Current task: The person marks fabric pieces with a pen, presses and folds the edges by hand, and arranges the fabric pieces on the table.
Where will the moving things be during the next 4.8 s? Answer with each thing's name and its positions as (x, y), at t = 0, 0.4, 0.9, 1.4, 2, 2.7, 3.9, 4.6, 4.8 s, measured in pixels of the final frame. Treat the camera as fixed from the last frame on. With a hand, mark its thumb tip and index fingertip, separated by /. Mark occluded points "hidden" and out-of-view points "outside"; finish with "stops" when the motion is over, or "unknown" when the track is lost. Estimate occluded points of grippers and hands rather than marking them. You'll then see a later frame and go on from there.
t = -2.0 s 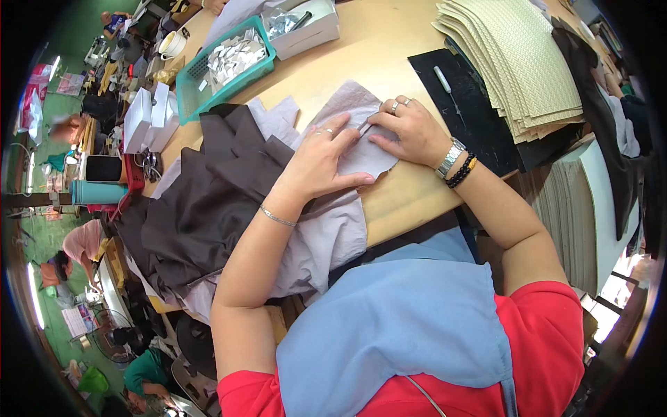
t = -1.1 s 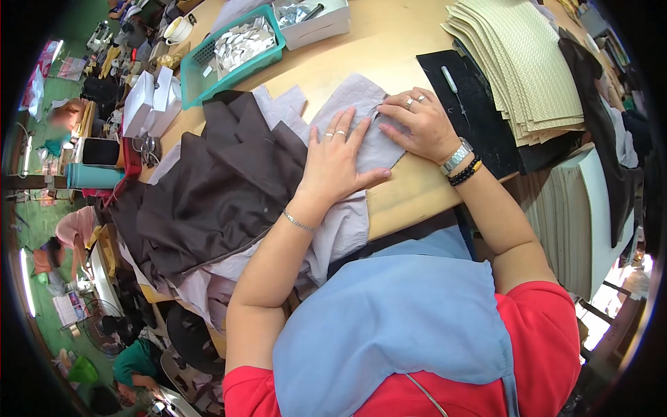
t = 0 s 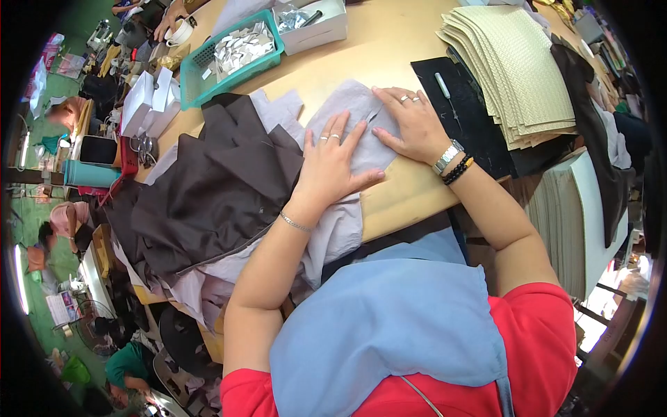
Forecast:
lavender fabric piece: (356, 123) (355, 125) (351, 128) (348, 130) (348, 133) (342, 139) (346, 136) (349, 138) (343, 135)
right hand: (381, 123)/(377, 92) (377, 135)/(371, 114) (376, 139)/(369, 122) (376, 146)/(356, 138) (364, 167)/(341, 153) (356, 176)/(334, 167) (338, 183)/(326, 177) (317, 184)/(319, 181) (318, 187)/(316, 182)

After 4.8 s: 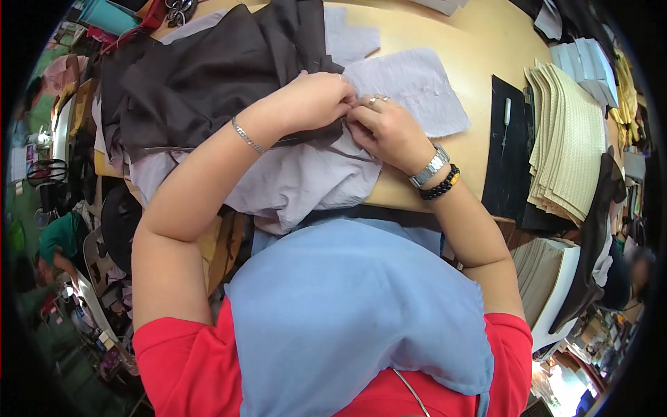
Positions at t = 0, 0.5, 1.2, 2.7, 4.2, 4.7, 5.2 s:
lavender fabric piece: (406, 93) (403, 93) (403, 97) (395, 97) stops
left hand: (344, 110)/(343, 107) (347, 108)/(343, 106) (345, 108)/(344, 106) (340, 138)/(333, 111) (337, 147)/(331, 142) (330, 143)/(331, 147) (331, 144)/(331, 146)
right hand: (353, 126)/(355, 120) (349, 124)/(353, 119) (350, 124)/(353, 121) (361, 140)/(354, 109) (366, 149)/(364, 139) (362, 138)/(356, 130) (364, 141)/(361, 132)

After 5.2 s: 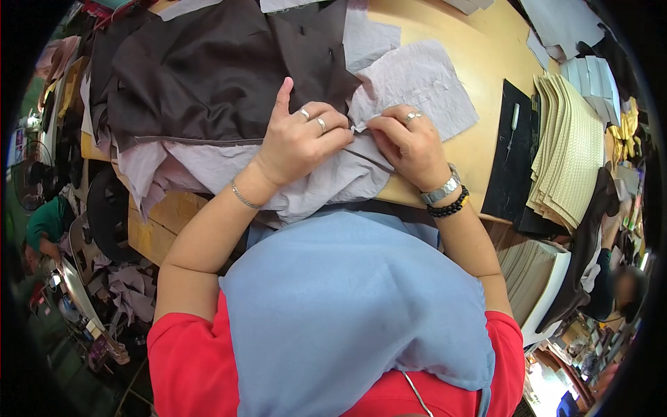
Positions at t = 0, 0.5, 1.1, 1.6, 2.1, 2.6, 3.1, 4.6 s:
white-handled awl: (515, 123) (517, 125) (411, 116) (396, 115) (386, 119) (467, 123) (525, 133) (525, 133)
left hand: (344, 135)/(344, 137) (360, 130)/(359, 102) (362, 130)/(365, 97) (363, 131)/(365, 98) (362, 132)/(364, 98) (358, 137)/(367, 95) (361, 118)/(357, 99) (346, 138)/(348, 106)
right hand: (378, 133)/(376, 125) (521, 130)/(513, 111) (417, 122)/(414, 117) (400, 119)/(406, 119) (389, 126)/(397, 129) (463, 96)/(467, 103) (440, 121)/(445, 112) (380, 129)/(368, 119)

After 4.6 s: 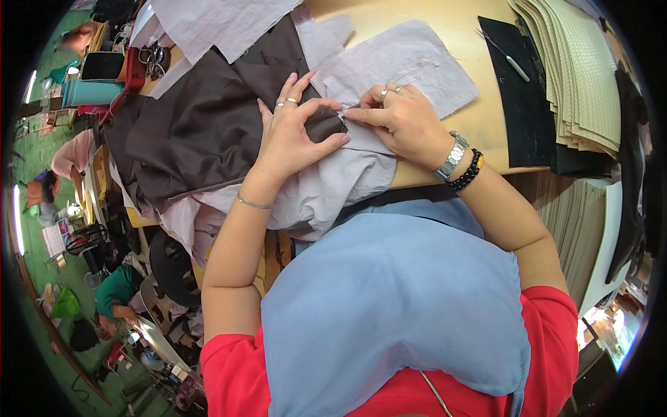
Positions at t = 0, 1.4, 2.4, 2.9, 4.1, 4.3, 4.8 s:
white-handled awl: (512, 63) (370, 99) (360, 108) (384, 96) (364, 100) (365, 100) (371, 102)
left hand: (343, 141)/(334, 112) (351, 135)/(340, 98) (352, 136)/(341, 98) (347, 130)/(344, 108) (356, 127)/(349, 102) (355, 127)/(351, 102) unknown
right hand: (369, 121)/(353, 116) (379, 101)/(386, 96) (369, 109)/(377, 106) (393, 97)/(398, 94) (375, 101)/(382, 99) stops

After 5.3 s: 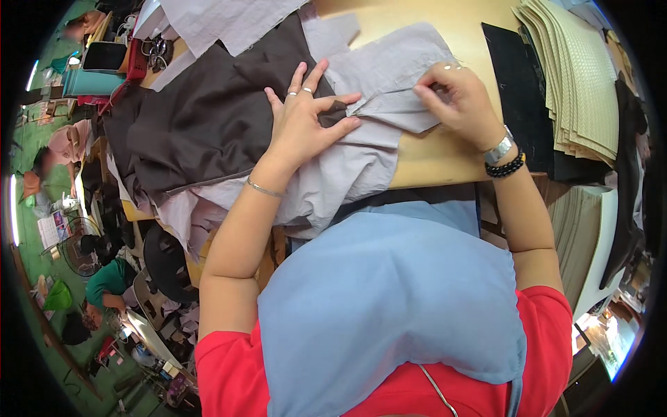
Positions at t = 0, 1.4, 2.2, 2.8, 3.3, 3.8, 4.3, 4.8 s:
white-handled awl: (411, 91) (374, 108) (511, 76) (524, 87) stops
lavender fabric piece: (394, 77) hidden (405, 78) (411, 75) (410, 76) (404, 73) stops
right hand: (419, 91)/(423, 88) (383, 107)/(389, 104) (512, 73)/(515, 66) (369, 132)/(370, 123) (361, 121)/(365, 112) (355, 125)/(354, 118) (372, 131)/(357, 121) (371, 131)/(353, 117)

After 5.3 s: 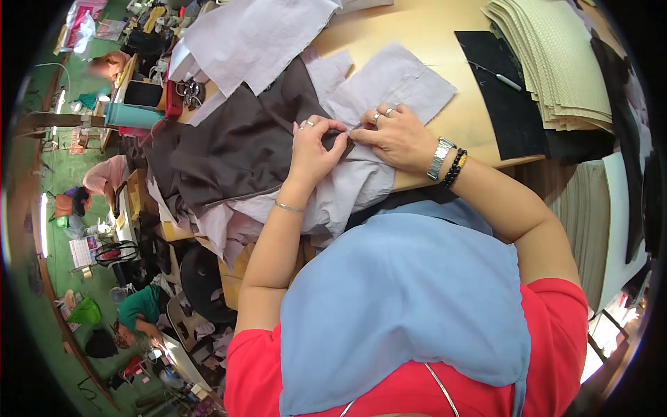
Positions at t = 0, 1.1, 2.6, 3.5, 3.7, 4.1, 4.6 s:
lavender fabric piece: (391, 94) (388, 96) (387, 93) (385, 89) (384, 89) (379, 91) (377, 93)
left hand: (342, 137)/(339, 132) (337, 144)/(341, 141) (336, 148)/(349, 136) (344, 142)/(356, 124) (342, 144)/(357, 124) (341, 146)/(357, 124) (341, 148)/(353, 129)
right hand: (371, 143)/(357, 137) (375, 145)/(353, 133) (377, 146)/(362, 130) (376, 139)/(365, 118) (377, 140)/(367, 115) (404, 107)/(402, 81) (413, 90)/(416, 65)

